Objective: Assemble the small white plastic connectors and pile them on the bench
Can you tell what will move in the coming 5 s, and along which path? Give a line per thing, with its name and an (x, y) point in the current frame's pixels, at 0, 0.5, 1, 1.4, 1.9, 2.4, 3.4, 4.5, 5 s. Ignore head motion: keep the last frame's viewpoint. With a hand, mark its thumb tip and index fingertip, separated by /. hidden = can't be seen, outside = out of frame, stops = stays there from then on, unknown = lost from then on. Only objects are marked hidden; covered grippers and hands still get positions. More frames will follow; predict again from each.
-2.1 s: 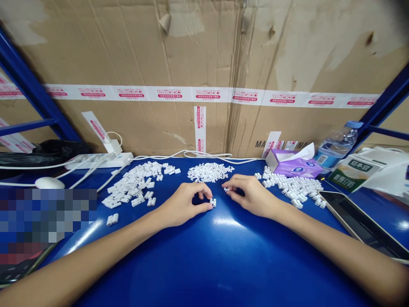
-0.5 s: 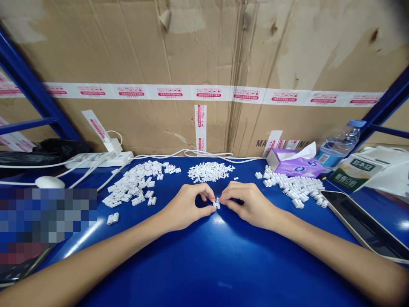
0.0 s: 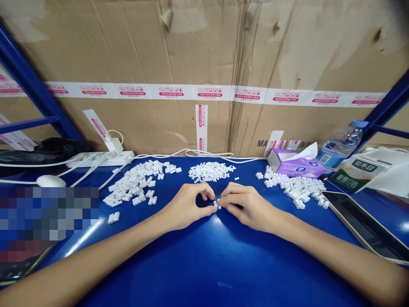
white plastic connector housing: (216, 205) (216, 205) (216, 206) (216, 205) (217, 206) (218, 203) (224, 198) stops
left hand: (217, 208)/(216, 202) (216, 208)/(216, 204) (216, 207)/(216, 204) (215, 207)/(216, 205) (215, 208)/(215, 205) (214, 207)/(215, 203) (213, 205)/(212, 203) (201, 186)/(204, 188) (195, 181)/(199, 182)
right hand: (225, 204)/(215, 209) (224, 206)/(214, 211) (221, 210)/(218, 210) (221, 209)/(217, 211) (221, 210)/(219, 213) (223, 207)/(220, 207) (243, 182)/(237, 181) (238, 187)/(227, 181) (237, 188)/(227, 183)

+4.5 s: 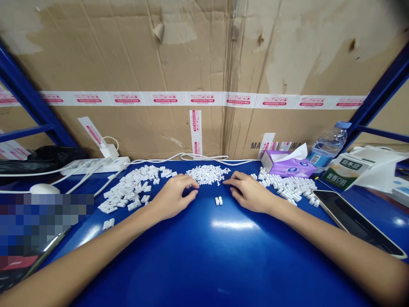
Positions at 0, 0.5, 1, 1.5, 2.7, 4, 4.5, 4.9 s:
white plastic connector housing: (219, 201) (219, 201) (219, 201) (219, 201) (219, 201) (218, 201) (214, 206) (212, 209)
tiny white plastic lever: hidden hidden (193, 185) (193, 191) (204, 200) (207, 197) (211, 201) (211, 207)
left hand: (195, 190)/(199, 191) (190, 185)/(194, 185) (190, 187)/(193, 189) (190, 191)/(194, 194) (203, 200)/(205, 203) (204, 199)/(207, 202) (207, 202)/(210, 206) (207, 205)/(210, 211)
right hand: (232, 190)/(222, 184) (232, 190)/(221, 186) (228, 196)/(219, 191) (228, 196)/(219, 191) (225, 204)/(218, 199) (223, 204)/(216, 200) (219, 209)/(213, 206) (216, 213)/(212, 209)

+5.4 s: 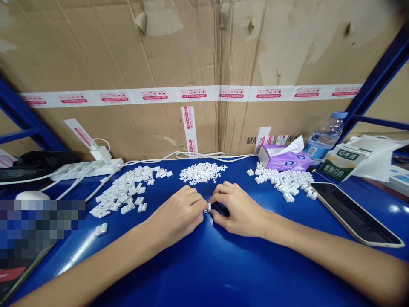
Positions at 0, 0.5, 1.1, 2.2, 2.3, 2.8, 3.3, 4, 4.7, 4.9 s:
white plastic connector housing: (208, 208) (209, 207) (209, 206) (210, 205) (210, 205) (210, 205) (208, 205) (257, 186) hidden hidden
left hand: (205, 205)/(205, 214) (203, 205)/(209, 206) (206, 203)/(207, 206) (203, 208)/(204, 190) (203, 209)/(204, 190) (204, 209)/(204, 190) (204, 210)/(205, 190) (204, 210)/(204, 190) (134, 212)/(145, 201) (136, 211)/(143, 205)
right hand: (212, 211)/(209, 208) (213, 210)/(209, 207) (214, 209)/(210, 207) (214, 214)/(210, 190) (213, 214)/(210, 190) (213, 214)/(209, 190) (215, 212)/(204, 206) (261, 188)/(253, 189) (253, 188)/(247, 189) (249, 186)/(243, 188)

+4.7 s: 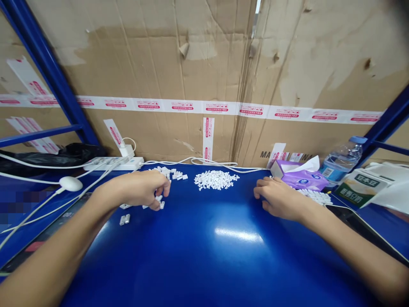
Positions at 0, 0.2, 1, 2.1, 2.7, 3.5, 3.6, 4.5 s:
white plastic connector housing: (160, 205) (161, 205) (216, 208) (218, 208) stops
tiny white plastic lever: hidden hidden hidden hidden (200, 186) (204, 199) (204, 200) (219, 209)
left hand: (155, 207)/(164, 198) (156, 207)/(162, 202) (216, 209)/(219, 201) (191, 171)/(198, 174) (200, 188)/(202, 186) (200, 199)/(210, 198) (201, 200)/(210, 202) (220, 207)/(222, 211)
right hand: (265, 201)/(259, 201) (261, 199)/(256, 200) (242, 198)/(232, 192) (243, 195)/(231, 184) (244, 191)/(235, 183) (241, 194)/(234, 187) (240, 195)/(233, 188) (222, 213)/(219, 209)

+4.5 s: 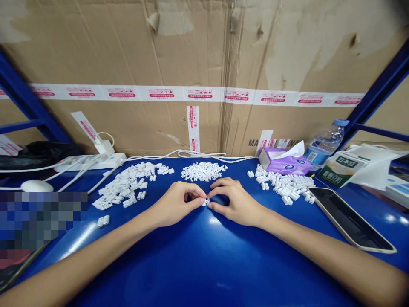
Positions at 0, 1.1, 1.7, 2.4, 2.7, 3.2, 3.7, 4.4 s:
white plastic connector housing: (207, 202) (206, 217) stops
tiny white plastic lever: (204, 202) (204, 215) (203, 215) hidden hidden hidden hidden hidden
left hand: (206, 199)/(208, 203) (204, 212)/(206, 206) (205, 213)/(207, 204) (204, 215)/(206, 208) (199, 209)/(202, 204) (190, 193)/(193, 190) (190, 197)/(194, 191) (195, 201)/(202, 200)
right hand: (209, 205)/(206, 201) (209, 223)/(206, 218) (209, 223)/(206, 219) (209, 223)/(206, 219) (208, 222)/(206, 217) (221, 195)/(218, 177) (224, 184)/(221, 177) (231, 182)/(227, 184)

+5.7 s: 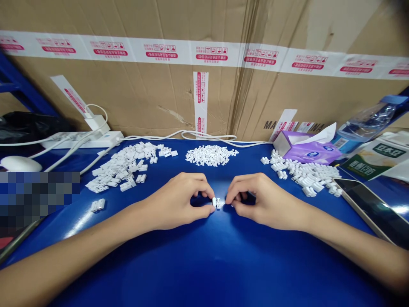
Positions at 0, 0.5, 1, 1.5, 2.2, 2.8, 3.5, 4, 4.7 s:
left hand: (213, 207)/(216, 204) (216, 211)/(219, 209) (215, 212)/(220, 209) (212, 213)/(218, 210) (215, 211)/(221, 210) (215, 189)/(218, 191) (210, 187)/(212, 174) (211, 195)/(213, 174) (211, 195)/(214, 175)
right hand: (237, 206)/(227, 209) (226, 207)/(222, 209) (224, 206)/(223, 208) (227, 211)/(221, 214) (227, 213)/(222, 216) (226, 208)/(219, 205) (227, 198)/(228, 170) (226, 201)/(224, 172) (226, 209)/(208, 194)

